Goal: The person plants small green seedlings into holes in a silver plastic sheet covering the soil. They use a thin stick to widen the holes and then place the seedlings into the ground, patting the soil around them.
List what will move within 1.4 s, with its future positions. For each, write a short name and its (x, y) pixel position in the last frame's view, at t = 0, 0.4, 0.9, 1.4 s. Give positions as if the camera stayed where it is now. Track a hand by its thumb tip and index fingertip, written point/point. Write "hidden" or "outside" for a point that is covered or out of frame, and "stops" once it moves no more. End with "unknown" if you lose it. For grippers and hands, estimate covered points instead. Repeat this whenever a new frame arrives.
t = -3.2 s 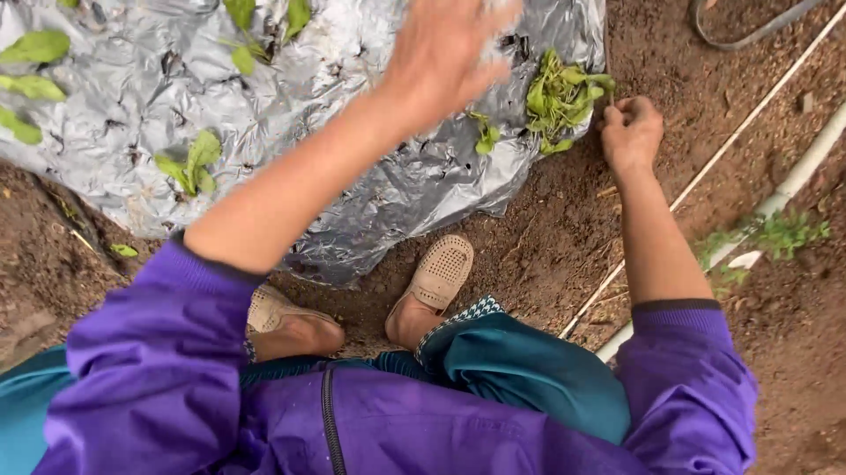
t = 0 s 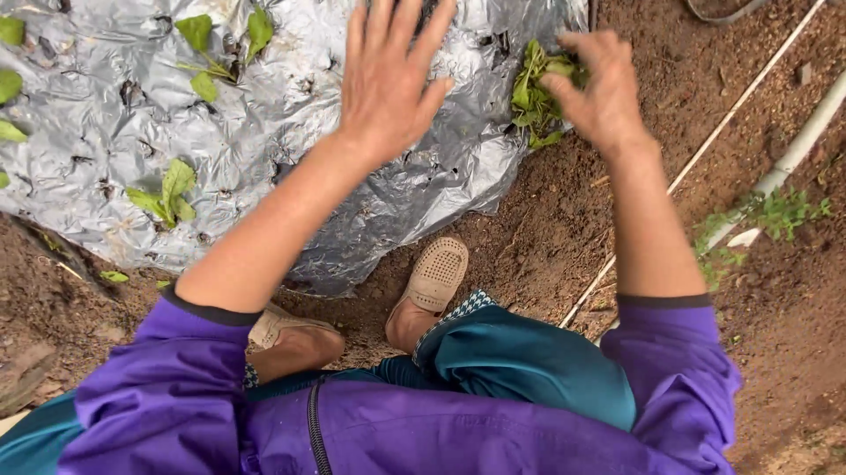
bunch of green seedlings: (542, 90) (549, 114) (540, 107) (615, 154)
left hand: (451, 88)/(447, 14) (452, 89)/(447, 30) (453, 96)/(450, 41) unknown
right hand: (546, 74)/(560, 36) (568, 148)/(564, 150) (551, 130)/(552, 105) (646, 181)/(662, 144)

